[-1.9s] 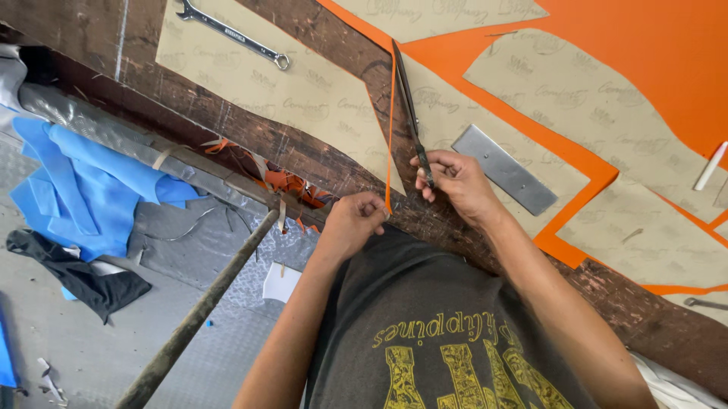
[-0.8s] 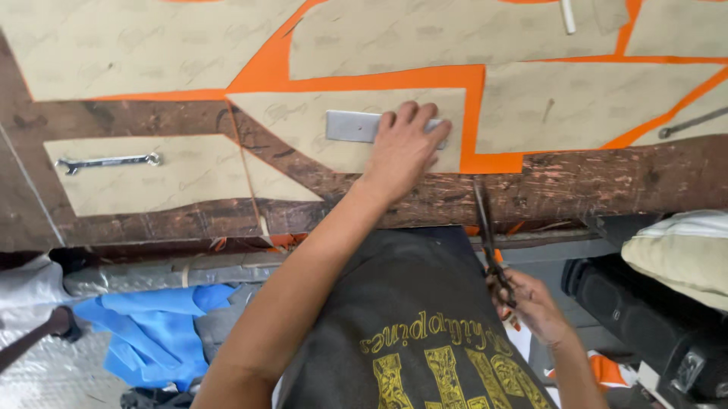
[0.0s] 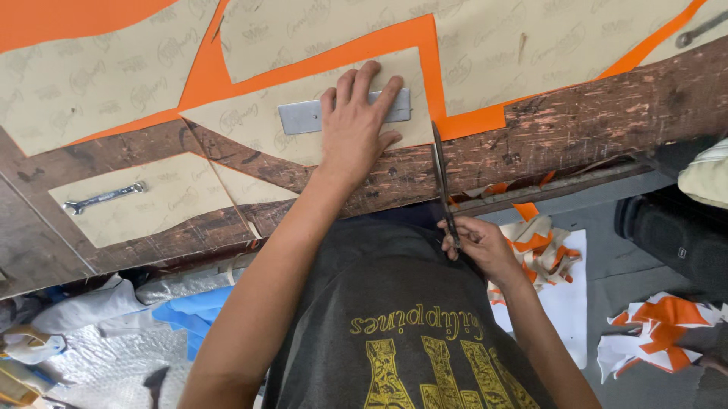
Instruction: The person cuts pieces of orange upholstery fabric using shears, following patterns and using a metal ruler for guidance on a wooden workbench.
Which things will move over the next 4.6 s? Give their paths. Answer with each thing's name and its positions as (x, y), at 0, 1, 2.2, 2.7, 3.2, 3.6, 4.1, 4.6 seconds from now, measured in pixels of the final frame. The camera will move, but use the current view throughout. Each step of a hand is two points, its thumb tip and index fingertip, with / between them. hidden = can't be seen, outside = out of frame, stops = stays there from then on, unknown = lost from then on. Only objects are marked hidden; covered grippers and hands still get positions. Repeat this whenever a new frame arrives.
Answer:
large black shears: (444, 191) (442, 144) (468, 107) (485, 40) (470, 18) (459, 9) (421, 12) (373, 16)
flat metal ruler plate: (345, 111) (345, 111) (342, 110) (331, 105) (333, 75) stops
beige-backed pointed fabric piece: (313, 116) (313, 116) (312, 114) (299, 106) (300, 74) stops
left hand: (394, 140)/(399, 79) (390, 138)/(390, 74) (385, 133)/(387, 73) (377, 117)/(380, 72) (378, 117)/(363, 70) (388, 115)/(356, 91) (371, 115)/(356, 99) (369, 108)/(353, 96)
right hand: (450, 237)/(440, 225) (447, 201)/(437, 188) (503, 156)/(484, 149) (557, 35)/(532, 48) (549, 5)/(522, 16) outside/(504, 1) outside/(471, 12) outside/(422, 12)

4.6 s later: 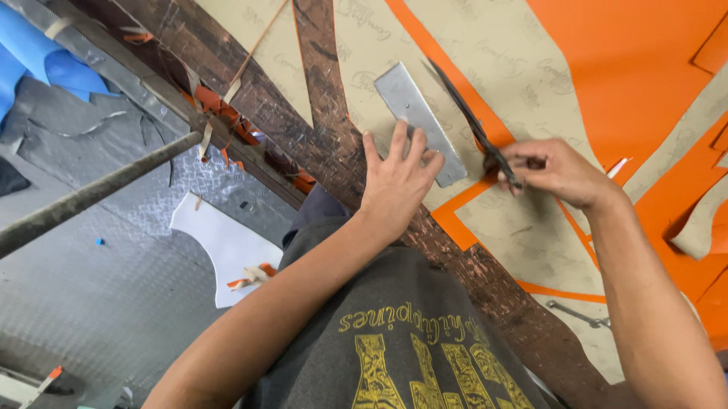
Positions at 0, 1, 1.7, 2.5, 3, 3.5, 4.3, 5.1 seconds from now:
large black shears: (477, 131) (472, 103) (467, 92) (461, 85) (448, 68) (436, 51) (398, 4) (414, 96)
thin orange fabric strip: (257, 45) (257, 45) (257, 45) (257, 45) (257, 45) (257, 45) (257, 45) outside
beige-backed pointed fabric piece: (400, 93) (400, 93) (400, 93) (400, 93) (400, 93) (400, 93) (400, 93) (415, 86)
left hand: (422, 176)/(426, 160) (383, 84)/(408, 28) (369, 85)/outside (371, 88)/outside (373, 91)/outside (373, 91)/outside (372, 93)/outside (355, 48)/(345, 13)
right hand: (517, 179)/(497, 168) (510, 154)/(488, 145) (500, 142)/(483, 134) (493, 131)/(475, 125) (483, 115)/(464, 109) (471, 97)/(455, 93) (450, 52)/(427, 44) (439, 145)/(424, 142)

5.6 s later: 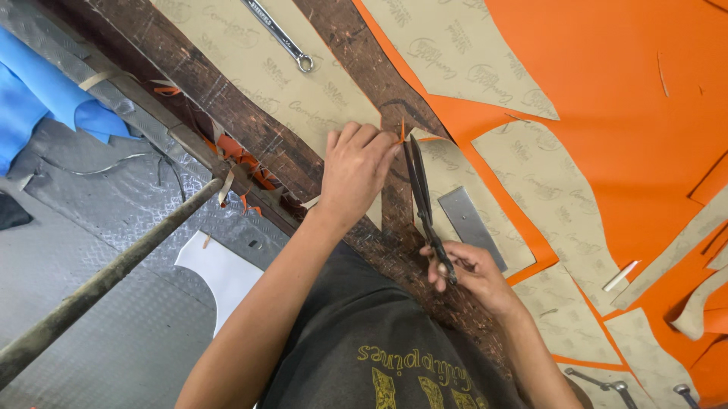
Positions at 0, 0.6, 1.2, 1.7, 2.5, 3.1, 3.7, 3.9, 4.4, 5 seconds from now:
large black shears: (424, 211) (403, 170) (400, 163) (459, 169) (522, 238) (560, 308) (555, 379) (551, 400) outside (534, 377)
flat metal ruler plate: (472, 232) (472, 232) (472, 232) (472, 232) (472, 232) (483, 245) (472, 249) (520, 291) (555, 303) (524, 280)
beige-backed pointed fabric piece: (460, 204) (454, 203) (452, 198) (428, 184) stops
left hand: (397, 150)/(394, 142) (392, 153)/(392, 147) (390, 154)/(391, 147) (277, 134)/(270, 110) (413, 182)/(425, 129) (439, 225)/(469, 211) (461, 240)/(468, 233) (516, 290)/(529, 282) (550, 322)/(576, 320) (479, 328)/(481, 320)
right hand: (440, 264)/(424, 254) (407, 233)/(392, 215) (395, 230)/(385, 208) (440, 229)/(433, 214) (493, 282)/(487, 270) (529, 340)/(526, 326) (515, 399)/(520, 386) outside/(520, 403) outside outside/(520, 398)

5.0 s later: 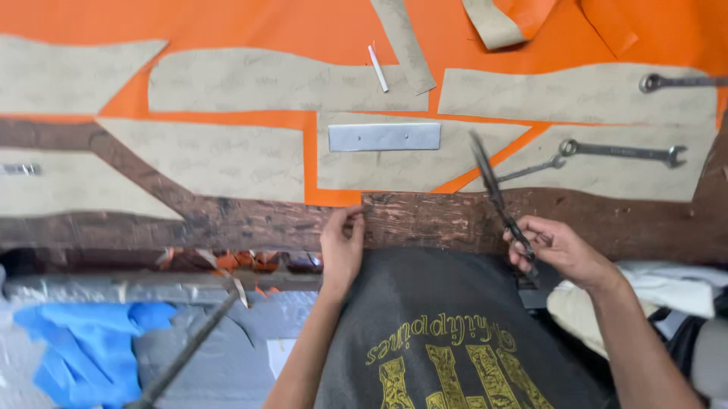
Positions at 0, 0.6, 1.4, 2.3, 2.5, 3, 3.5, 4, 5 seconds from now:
large black shears: (497, 201) (473, 197) (447, 189) (443, 190) (448, 189) (447, 187) (452, 187) (455, 188) (462, 188)
left hand: (360, 214)/(359, 205) (340, 207)/(336, 202) (366, 195)/(372, 196) (355, 196)/(358, 194) (347, 203)/(343, 200) (339, 206)/(327, 200) (357, 194)/(345, 186) stops
right hand: (521, 244)/(509, 238) (521, 211)/(506, 210) (502, 196)/(482, 193) (495, 195)/(483, 195) (497, 196)/(481, 199) (494, 198)/(482, 198) (497, 199)/(485, 198) (504, 201)/(491, 199) (514, 199)/(497, 199)

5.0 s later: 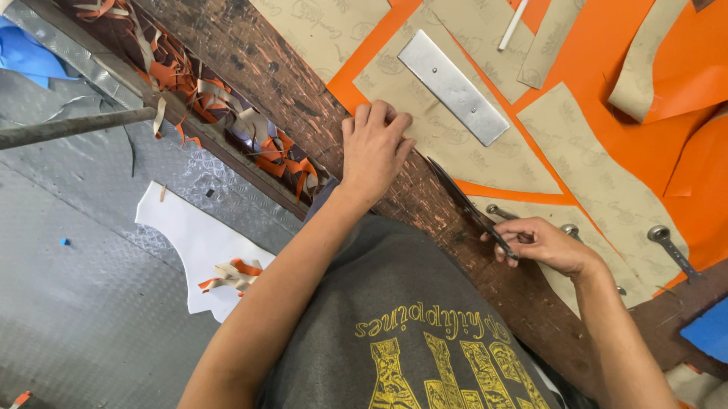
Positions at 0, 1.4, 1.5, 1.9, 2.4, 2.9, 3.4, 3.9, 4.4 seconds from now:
large black shears: (470, 208) (466, 201) (465, 200) (466, 199) (442, 179) (463, 194) (458, 181) (447, 222) (453, 225)
left hand: (410, 144)/(408, 125) (412, 143)/(410, 123) (412, 144)/(410, 124) (410, 144)/(408, 124) (526, 286)/(548, 242) outside outside outside (383, 318)/(410, 269)
right hand: (506, 249)/(488, 238) (499, 240)/(490, 237) (501, 240)/(491, 236) (501, 238)/(488, 232) (503, 234)/(488, 226) (494, 226)/(478, 219) (492, 219)/(475, 210) (486, 261)/(471, 256) (491, 263)/(472, 256)

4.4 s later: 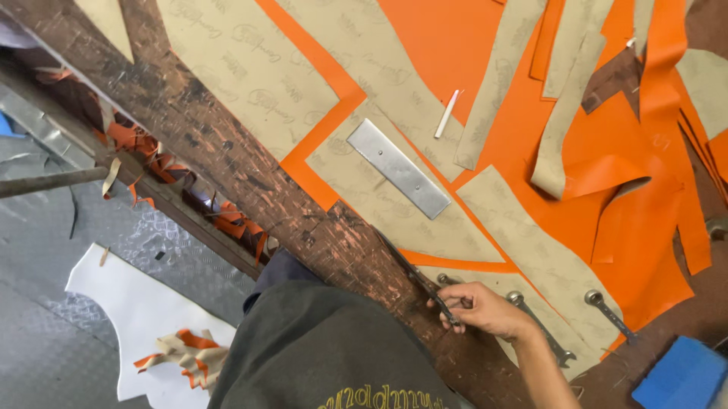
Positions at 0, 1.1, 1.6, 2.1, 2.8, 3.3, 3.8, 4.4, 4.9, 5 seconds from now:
large black shears: (414, 274) hidden (437, 256) (435, 248) (428, 244) (426, 241) (418, 235) (406, 223) (403, 214) (393, 198)
left hand: (305, 350)/(334, 304) (388, 374)/(469, 323) unknown

